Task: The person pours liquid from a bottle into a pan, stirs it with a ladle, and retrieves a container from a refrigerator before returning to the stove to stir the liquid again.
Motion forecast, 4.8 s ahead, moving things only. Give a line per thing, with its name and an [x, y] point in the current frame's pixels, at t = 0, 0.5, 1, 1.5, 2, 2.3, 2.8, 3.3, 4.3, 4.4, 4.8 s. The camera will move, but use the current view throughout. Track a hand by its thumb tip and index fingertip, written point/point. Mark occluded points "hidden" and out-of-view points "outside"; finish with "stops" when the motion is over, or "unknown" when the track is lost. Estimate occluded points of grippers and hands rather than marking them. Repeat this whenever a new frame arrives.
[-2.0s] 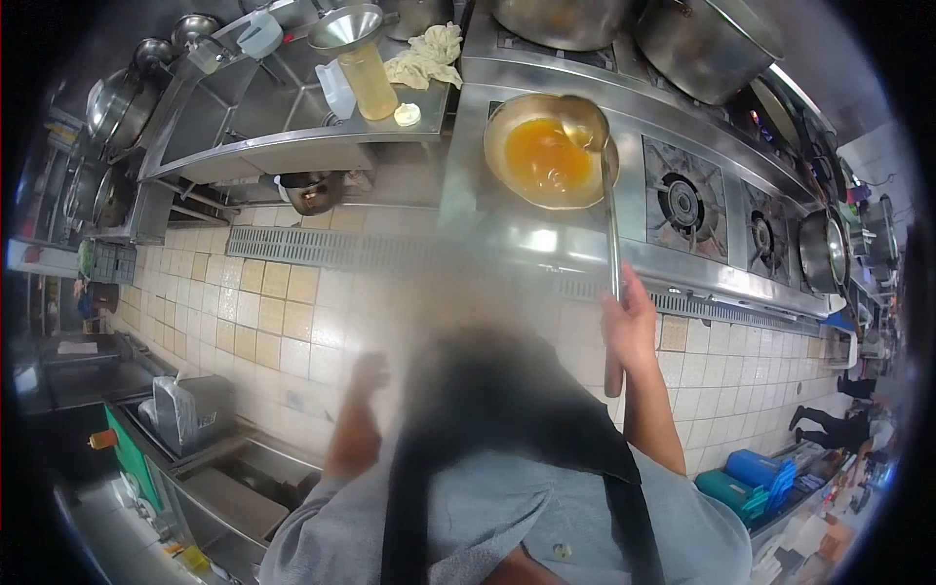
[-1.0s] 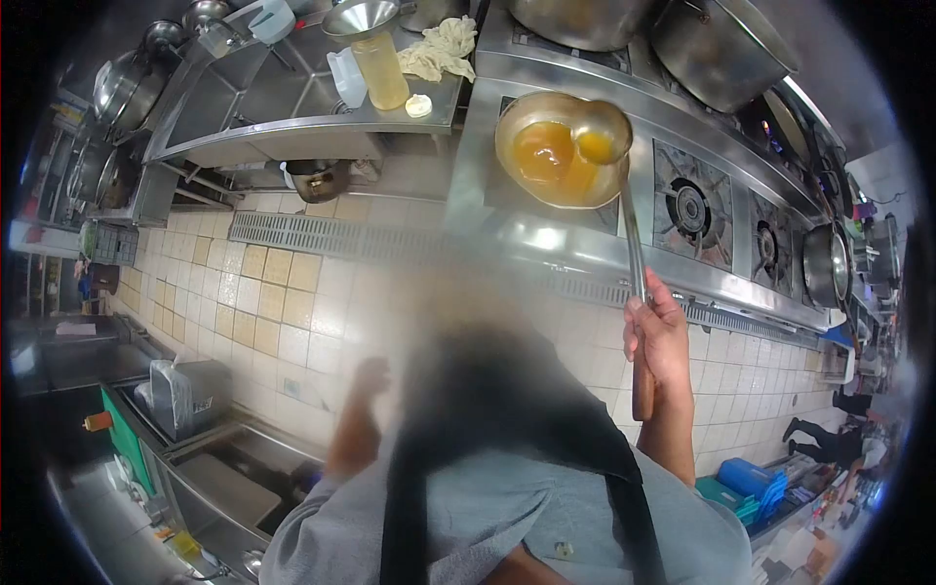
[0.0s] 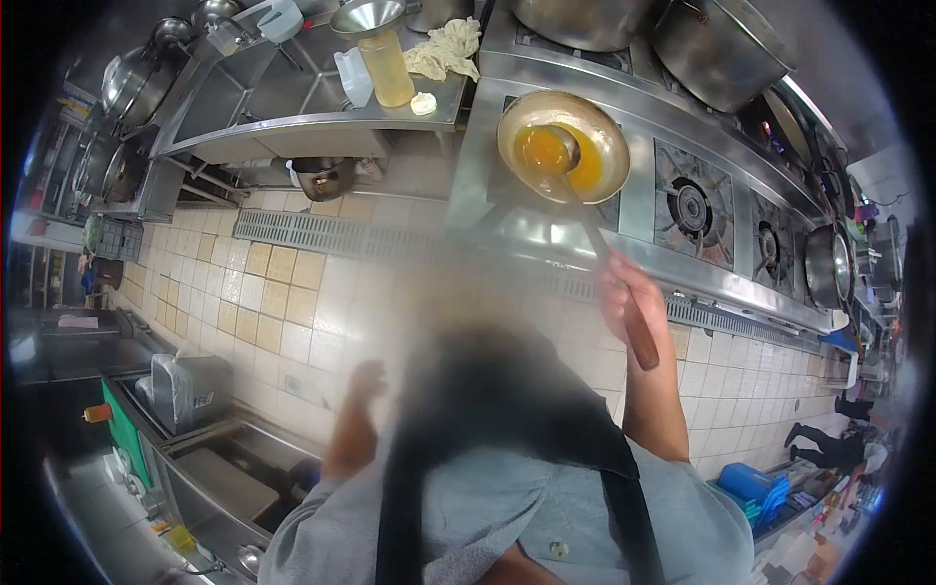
long-handled metal ladle: [591, 231] [616, 239] [589, 243] [587, 243] [589, 244] [588, 244] [588, 243] [587, 242] [588, 241] [589, 238] [617, 223]
right hand: [615, 259]/[602, 243] [607, 310]/[621, 277] [593, 307]/[605, 266] [588, 308]/[603, 264] [590, 307]/[603, 263] [590, 308]/[604, 264] [590, 308]/[604, 264] [589, 307]/[603, 263] [591, 303]/[604, 261] [596, 301]/[606, 261] [611, 283]/[626, 252]

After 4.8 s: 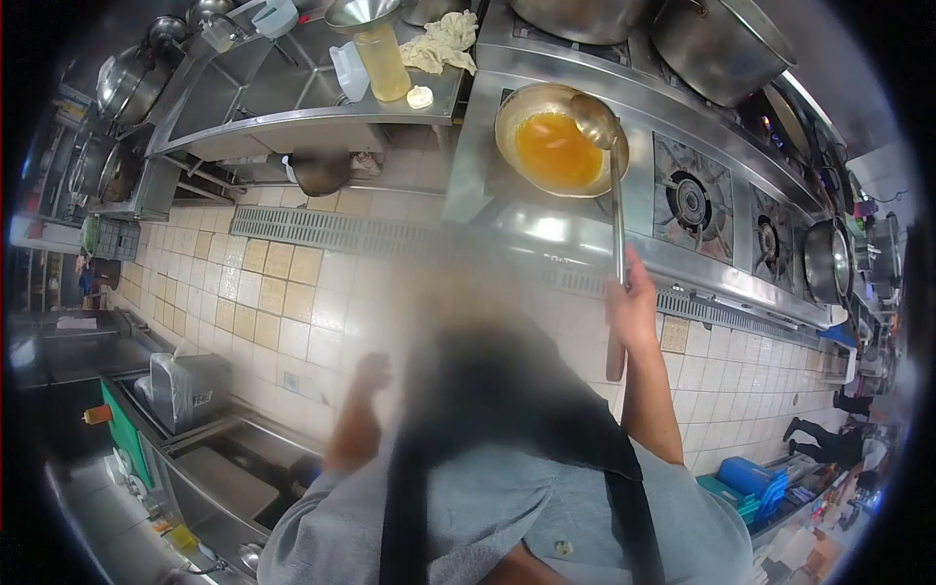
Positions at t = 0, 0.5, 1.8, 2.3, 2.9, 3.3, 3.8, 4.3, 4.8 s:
long-handled metal ladle: [617, 216] [592, 200] [590, 202] [625, 227] [581, 227] [560, 222] [555, 221] [570, 224] [575, 223]
left hand: [385, 354]/[384, 351] [387, 353]/[386, 351] [386, 347]/[384, 343] [383, 346]/[382, 346] [371, 322]/[371, 320] [347, 309]/[348, 307] [351, 303]/[351, 300] [380, 311]/[379, 308] [378, 300]/[378, 299]
right hand: [611, 277]/[626, 245] [591, 233]/[599, 213] [589, 234]/[601, 213] [622, 280]/[631, 251] [572, 295]/[590, 260] [550, 289]/[569, 253] [541, 289]/[563, 252] [565, 295]/[582, 254] [572, 294]/[589, 255]

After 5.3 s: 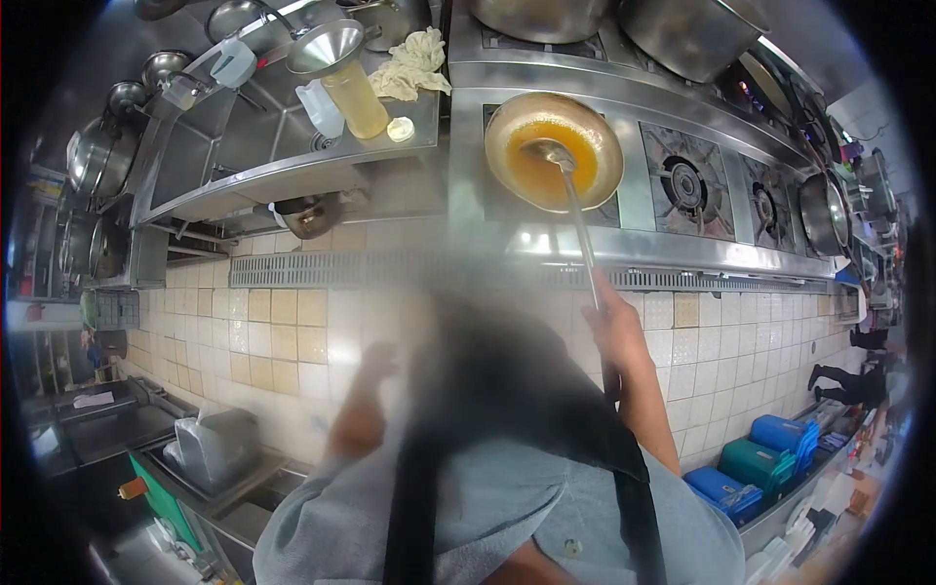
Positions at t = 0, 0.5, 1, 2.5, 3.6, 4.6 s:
long-handled metal ladle: [584, 237] [583, 234] [605, 209] [585, 230] [627, 216] [613, 233]
right hand: [587, 310]/[599, 267] [593, 302]/[601, 262] [600, 255]/[614, 227] [613, 253]/[598, 238] [620, 300]/[638, 259] [609, 308]/[625, 270]

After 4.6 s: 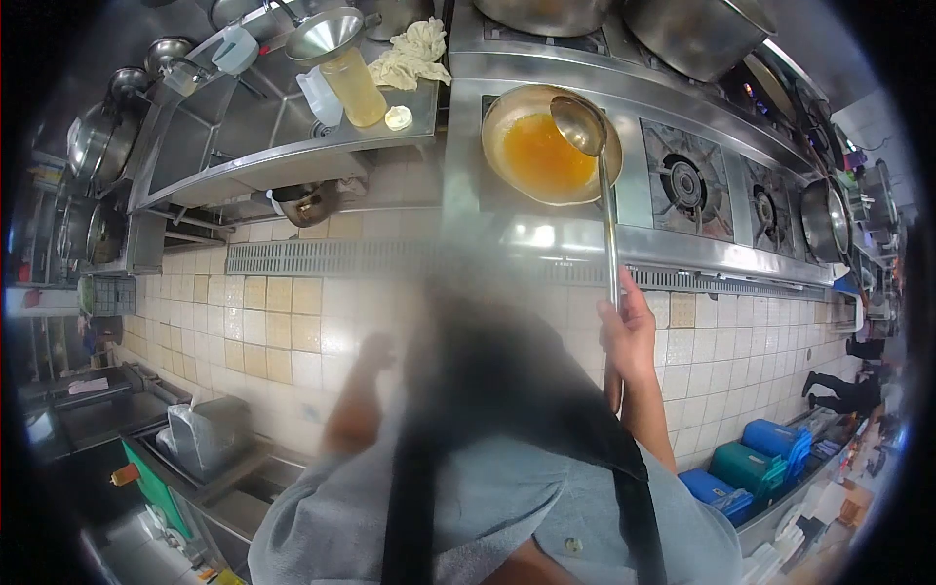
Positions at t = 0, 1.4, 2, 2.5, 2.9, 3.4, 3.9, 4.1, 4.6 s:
long-handled metal ladle: [608, 227] [604, 240] [598, 207] [610, 248] [633, 206] [574, 255] [607, 229] [617, 225] [618, 212]
right hand: [602, 303]/[620, 265] [622, 285]/[617, 259] [594, 249]/[609, 220] [616, 293]/[618, 263] [596, 292]/[632, 252] [547, 322]/[577, 287] [588, 301]/[611, 264] [601, 293]/[624, 258] [606, 270]/[623, 239]

